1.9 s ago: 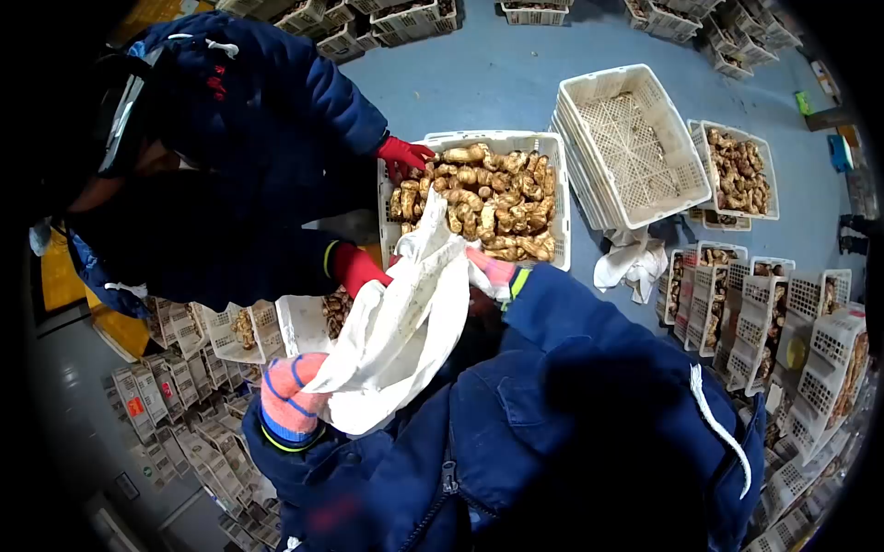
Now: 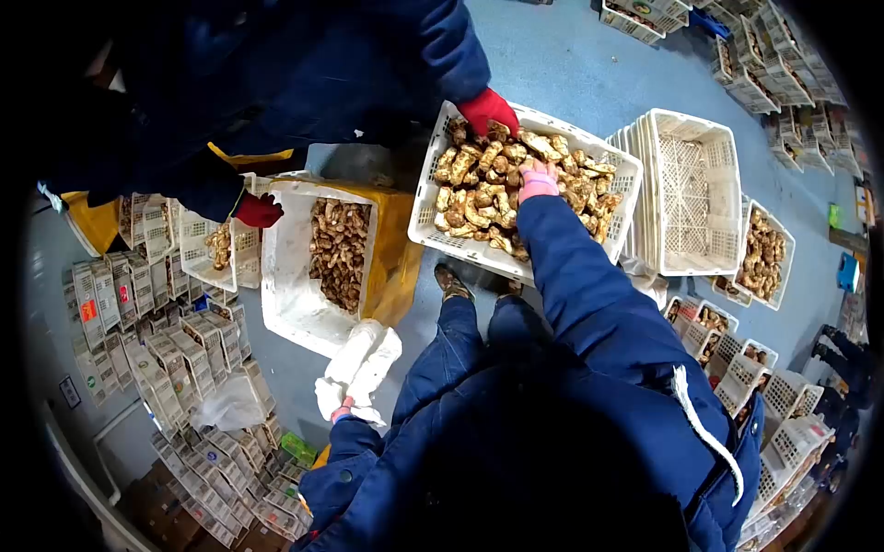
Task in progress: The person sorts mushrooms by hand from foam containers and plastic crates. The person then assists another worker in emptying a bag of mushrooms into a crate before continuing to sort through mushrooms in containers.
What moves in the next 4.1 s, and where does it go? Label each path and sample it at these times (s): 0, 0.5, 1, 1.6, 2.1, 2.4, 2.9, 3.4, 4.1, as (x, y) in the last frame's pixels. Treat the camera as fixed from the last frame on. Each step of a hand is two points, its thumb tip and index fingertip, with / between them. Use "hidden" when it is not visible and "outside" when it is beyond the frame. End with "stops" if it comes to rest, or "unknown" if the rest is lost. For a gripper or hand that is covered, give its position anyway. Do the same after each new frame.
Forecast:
white cloth bag: (359, 370) (357, 365) (364, 357) (374, 356) (372, 348) (371, 355) (381, 351) (372, 352) (374, 365)
left hand: (351, 394)/(326, 382) (350, 397)/(325, 381) (351, 387)/(330, 371) (358, 377)/(337, 367) (359, 379)/(339, 370) (358, 374)/(340, 365) (364, 380)/(346, 371) (359, 381)/(338, 370) (360, 389)/(341, 379)
right hand: (526, 180)/(520, 164) (479, 212)/(489, 187) (545, 220)/(550, 198) (575, 204)/(587, 181) (608, 203)/(613, 190) (608, 205)/(614, 193) (556, 226)/(574, 196) (550, 241)/(564, 223) (508, 224)/(509, 221)

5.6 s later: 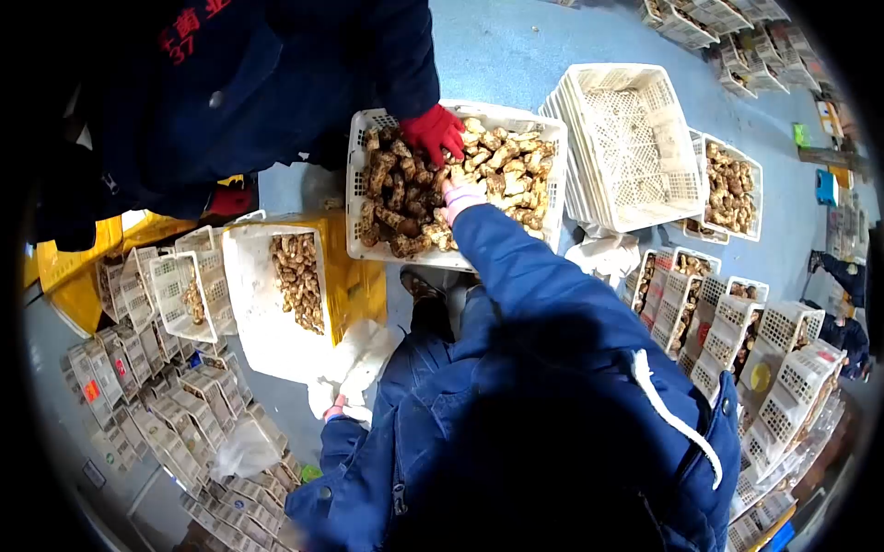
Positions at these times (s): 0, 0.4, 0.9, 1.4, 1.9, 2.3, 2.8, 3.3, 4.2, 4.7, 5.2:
white cloth bag: (354, 367) (357, 363) (354, 349) (357, 359) (357, 355) (352, 359) (353, 360) (357, 345) (365, 374) (353, 338) (409, 401)
left hand: (343, 392)/(323, 392) (344, 390)/(329, 397) (337, 381)/(320, 377) (345, 384)/(330, 382) (343, 383)/(326, 380) (338, 384)/(324, 383) (340, 382)/(328, 381) (339, 381)/(328, 379) (349, 389)/(332, 381) (373, 334)/(356, 310) (386, 380)/(399, 349)
right hand: (447, 206)/(452, 185) (497, 231)/(496, 211) (479, 198)/(477, 188) (475, 209)/(477, 197) (511, 213)/(511, 188) (521, 162)/(517, 153) (531, 215)/(534, 201) (526, 231)/(518, 214) (431, 150)/(435, 132) (337, 371)/(319, 355) (374, 412)/(360, 394)

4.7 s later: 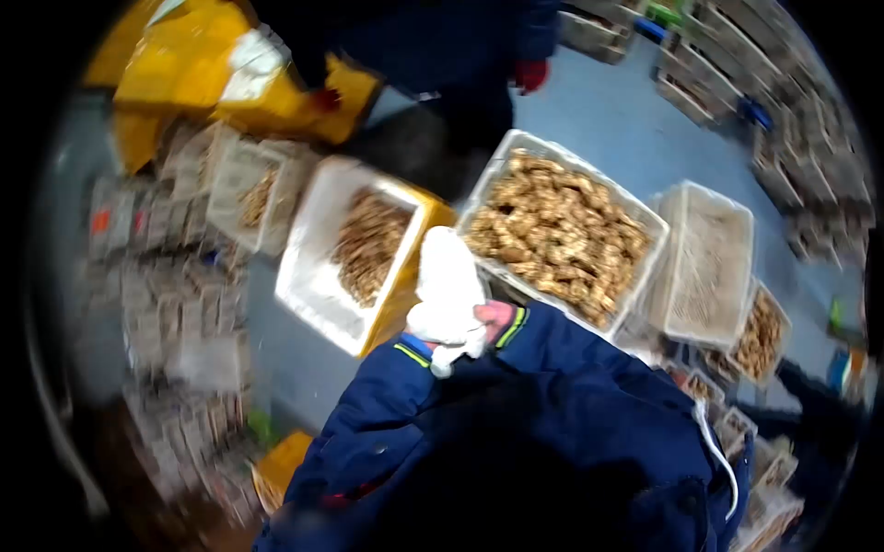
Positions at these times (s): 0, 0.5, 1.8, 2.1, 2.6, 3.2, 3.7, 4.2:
white cloth bag: (449, 297) (497, 365) hidden hidden hidden hidden hidden hidden
white plastic crate full of large mushrooms: (559, 232) (559, 232) (525, 246) (524, 272) (578, 324) (454, 463) (339, 516) (339, 540)
left hand: (455, 306)/(441, 280) (485, 338)/(501, 316) (429, 226)/(426, 220) (466, 227)/(470, 227) (608, 244)/(611, 246) (592, 445)/(591, 446) (427, 547)/(432, 544) outside
right hand: (457, 307)/(428, 293) (474, 360)/(455, 343) (609, 284)/(612, 286) (595, 298)/(601, 302) (588, 431)/(585, 432) (339, 479)/(337, 474) (256, 474)/(252, 465) (275, 503)/(273, 496)

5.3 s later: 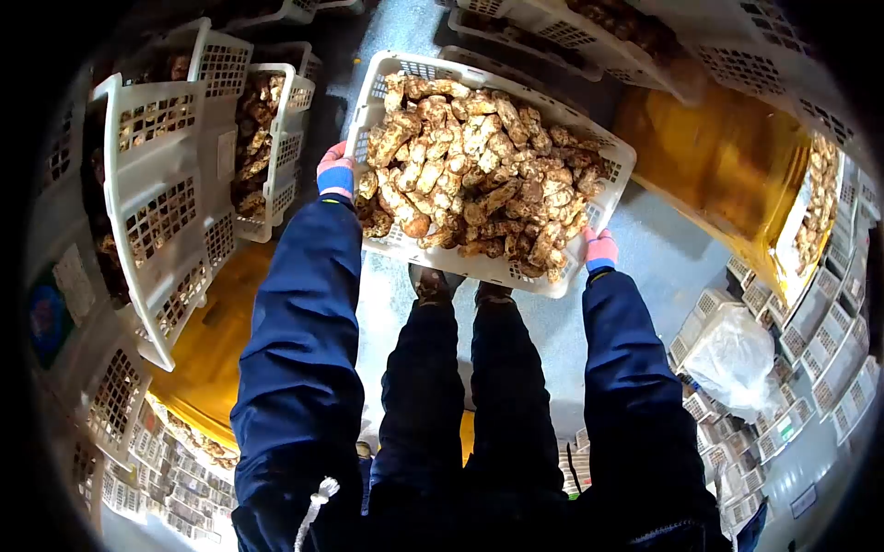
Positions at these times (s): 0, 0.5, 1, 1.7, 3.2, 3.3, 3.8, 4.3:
white plastic crate full of large mushrooms: (481, 171) (464, 179) (494, 197) hidden hidden hidden hidden hidden
white liner sheet: hidden hidden hidden hidden (428, 530) (428, 530) (420, 512) (421, 508)
left hand: (352, 156)/(351, 141) (370, 247)/(332, 222) (419, 529)/(413, 521) (583, 503)/(582, 497) (427, 505)/(427, 500) (432, 467)/(441, 464) (451, 456)/(452, 451) (435, 463)/(450, 463)
right hand: (585, 228)/(593, 235) (584, 236)/(616, 229) (654, 321)/(651, 308) (360, 465)/(361, 460) (403, 451)/(400, 447) (401, 440)/(400, 436) (401, 457)/(401, 452) (407, 463)/(406, 457)

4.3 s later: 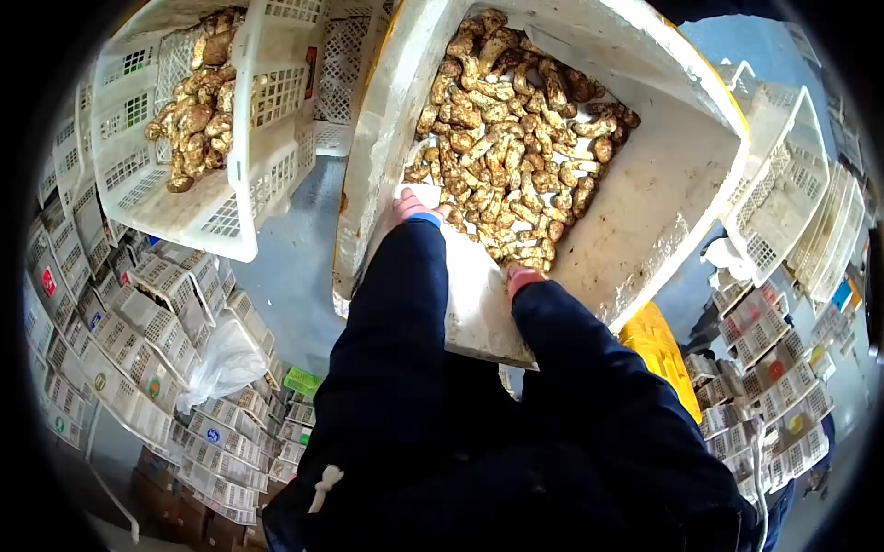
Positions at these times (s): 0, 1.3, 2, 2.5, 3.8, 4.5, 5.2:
white liner sheet: (467, 246) (492, 252) (448, 198) stops
bunch of brown mushrooms: hidden hidden hidden hidden (490, 134) (441, 242) (440, 227)
left hand: (442, 209)/(405, 192) (407, 260)/(413, 248) (467, 296)/(473, 277) (455, 255)/(462, 244) (478, 263)/(448, 219) (463, 243)/(466, 217) (450, 248)/(469, 230)
right hand: (509, 277)/(510, 273) (544, 315)/(544, 308) (542, 218)/(539, 207) (469, 139)/(493, 112) (477, 154)/(509, 123) (568, 112)/(582, 102) (484, 157)/(485, 143)

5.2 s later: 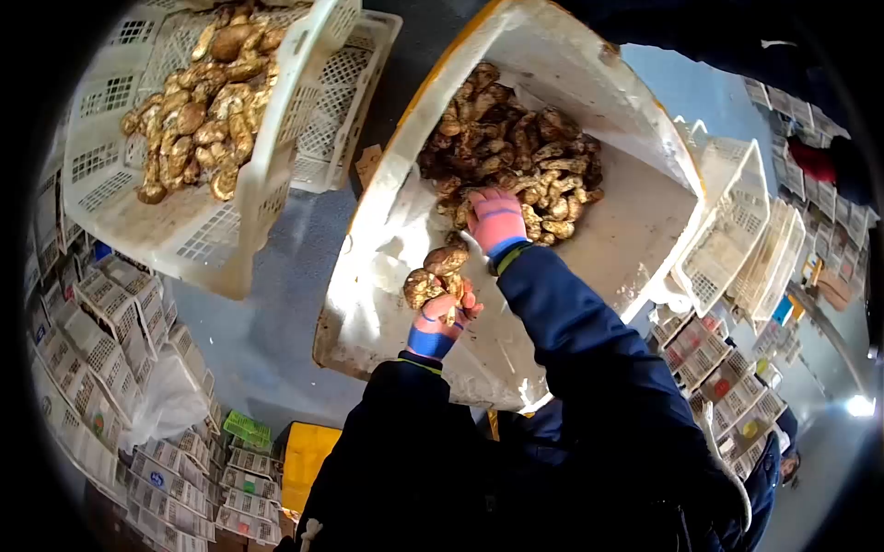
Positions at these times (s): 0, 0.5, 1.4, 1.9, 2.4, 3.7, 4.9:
bunch of brown mushrooms: (435, 276) (407, 274) (472, 323) (177, 308) hidden hidden hidden
single brown-capped mushroom: hidden hidden hidden hidden hidden (436, 330) (412, 370)
left hand: (448, 298)/(462, 280) (426, 281)/(432, 259) (469, 327)/(484, 287) (139, 336)/(174, 247) (267, 327)/(327, 299) (440, 322)/(442, 304) (424, 386)/(432, 385)
right hand: (472, 209)/(474, 195) (467, 248)/(487, 232) (503, 372)/(500, 294) (505, 447)/(537, 371) (584, 244)/(589, 237) (473, 329)/(472, 319) (548, 231)/(555, 215)

